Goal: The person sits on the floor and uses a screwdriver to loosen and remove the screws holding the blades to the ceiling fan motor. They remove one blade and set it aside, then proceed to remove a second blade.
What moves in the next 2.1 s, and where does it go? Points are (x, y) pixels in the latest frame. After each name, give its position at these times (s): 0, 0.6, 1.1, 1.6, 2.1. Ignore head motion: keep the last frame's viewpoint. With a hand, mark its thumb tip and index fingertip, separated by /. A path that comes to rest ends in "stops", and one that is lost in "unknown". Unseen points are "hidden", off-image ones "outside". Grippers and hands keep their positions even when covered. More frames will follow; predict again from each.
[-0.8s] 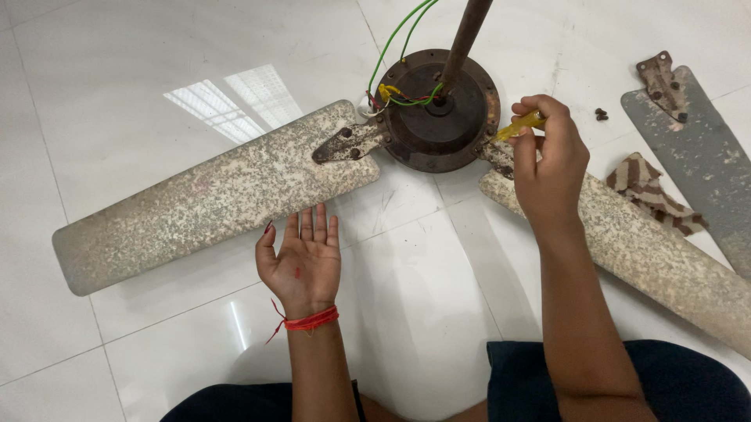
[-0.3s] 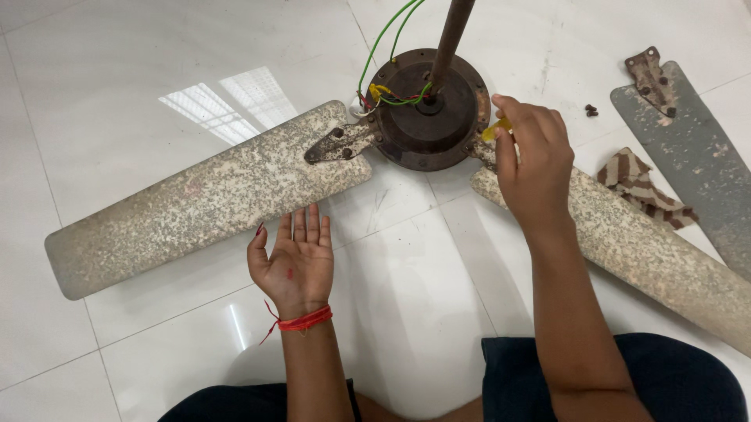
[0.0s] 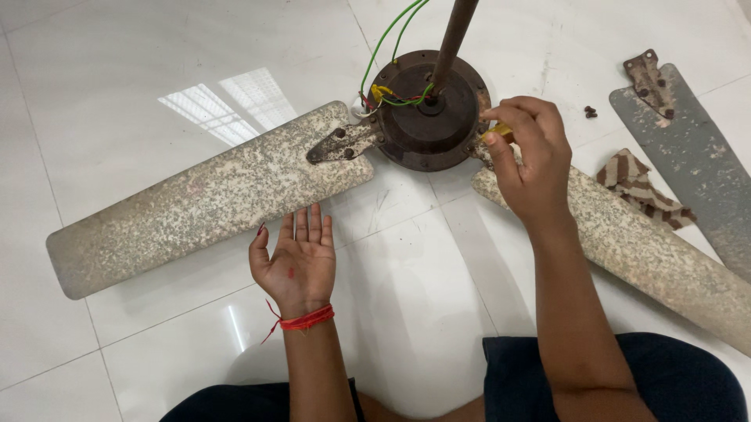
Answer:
yellow-handled screwdriver: (500, 132) (505, 132) (505, 125) (509, 119) (516, 137)
right hand: (488, 129)/(487, 115) (509, 119)/(519, 96) (510, 116)/(517, 102) (523, 111)/(527, 93) (527, 137)/(526, 124)

